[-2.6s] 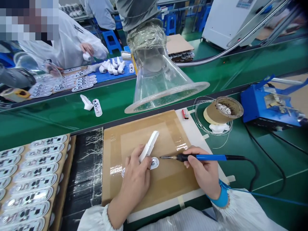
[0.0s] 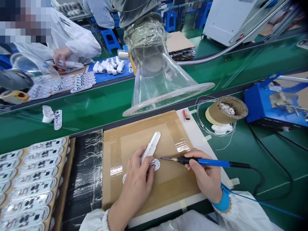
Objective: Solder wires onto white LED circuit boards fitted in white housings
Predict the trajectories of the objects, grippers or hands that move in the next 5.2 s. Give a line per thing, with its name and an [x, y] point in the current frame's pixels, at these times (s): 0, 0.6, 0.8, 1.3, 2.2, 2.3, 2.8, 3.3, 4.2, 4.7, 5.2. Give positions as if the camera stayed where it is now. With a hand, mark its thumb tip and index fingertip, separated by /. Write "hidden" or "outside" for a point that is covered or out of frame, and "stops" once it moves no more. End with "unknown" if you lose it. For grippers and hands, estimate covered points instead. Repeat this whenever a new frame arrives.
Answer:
left hand: [149, 165]/[154, 162] [147, 165]/[151, 167] [149, 165]/[153, 168] stops

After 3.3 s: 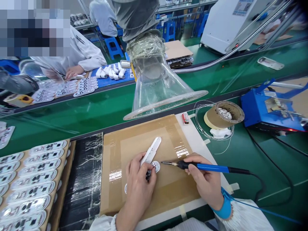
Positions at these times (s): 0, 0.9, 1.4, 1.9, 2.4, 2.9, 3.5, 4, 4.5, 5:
blue soldering iron: [204, 167] [205, 164] [204, 165] [203, 168] [203, 172] [202, 173] [204, 173] [203, 171] [203, 171] [285, 139]
white oval LED circuit board: [143, 176] [144, 176] [143, 177] [144, 178] [145, 177] [145, 177] [146, 177] [146, 176] [146, 177] [158, 167]
right hand: [188, 163]/[185, 162] [190, 161]/[187, 161] [190, 161]/[187, 161] [189, 165]/[186, 164] [188, 168]/[184, 168] [187, 169]/[183, 169] [189, 168]/[186, 168] [187, 168]/[184, 166] [189, 167]/[185, 166] [265, 131]/[256, 128]

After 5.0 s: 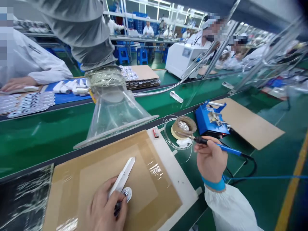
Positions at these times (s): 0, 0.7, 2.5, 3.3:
blue soldering iron: [218, 146] [214, 143] [174, 162] [167, 160]
white plastic housing: [122, 178] [122, 179] outside outside
white oval LED circuit board: [123, 199] [110, 215] outside outside
left hand: [121, 197]/[121, 203] [120, 199]/[123, 204] [76, 168]/[84, 164] [92, 141]/[96, 141]
right hand: [207, 142]/[202, 140] [205, 139]/[201, 137] [165, 162]/[165, 160] [161, 158]/[156, 160]

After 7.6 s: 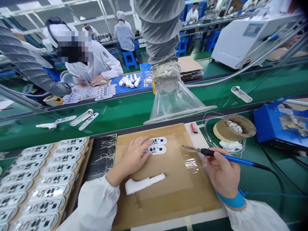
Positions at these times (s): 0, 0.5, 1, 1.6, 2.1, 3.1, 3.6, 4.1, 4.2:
blue soldering iron: [225, 157] [226, 157] [211, 165] [202, 173] [216, 157] [210, 156] stops
white plastic housing: [144, 184] [146, 185] [153, 185] [169, 174] [163, 154] [163, 149] stops
pair of white oval LED circuit boards: [151, 146] [156, 166] stops
left hand: [148, 152]/[153, 142] [128, 191]/[140, 183] [133, 193]/[140, 195] [158, 181]/[166, 179] [154, 161]/[157, 168] [162, 156]/[164, 159] stops
right hand: [214, 151]/[210, 150] [216, 152]/[212, 150] [198, 160]/[193, 153] [183, 166]/[181, 157] [199, 152]/[197, 141] [195, 153]/[193, 154] stops

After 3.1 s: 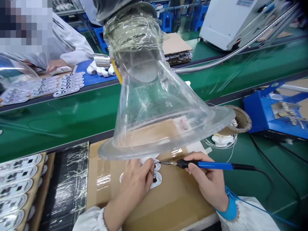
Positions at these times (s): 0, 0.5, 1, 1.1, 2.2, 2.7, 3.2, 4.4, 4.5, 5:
blue soldering iron: [206, 165] [203, 165] [203, 165] [203, 164] [210, 164] [213, 165] [218, 167] [216, 165] [216, 165] [210, 176]
white plastic housing: [150, 155] [152, 153] [151, 154] [151, 154] [153, 150] [151, 153] [151, 153] [154, 151] stops
left hand: [149, 165]/[152, 168] [148, 165]/[151, 169] [148, 164]/[152, 168] [148, 165]/[151, 169] [145, 167]/[152, 164] [144, 111]/[142, 118] unknown
right hand: [188, 162]/[186, 161] [185, 162]/[183, 162] [186, 162]/[184, 161] [186, 162]/[184, 161] [191, 161]/[188, 160] [194, 160]/[191, 159] [197, 161]/[194, 159] [197, 160]/[194, 159] [197, 161]/[194, 160] [191, 171]/[188, 170]

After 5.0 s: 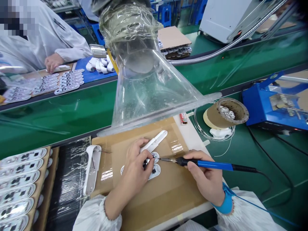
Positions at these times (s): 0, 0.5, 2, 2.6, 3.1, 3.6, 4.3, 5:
blue soldering iron: [206, 164] [203, 164] [204, 159] stops

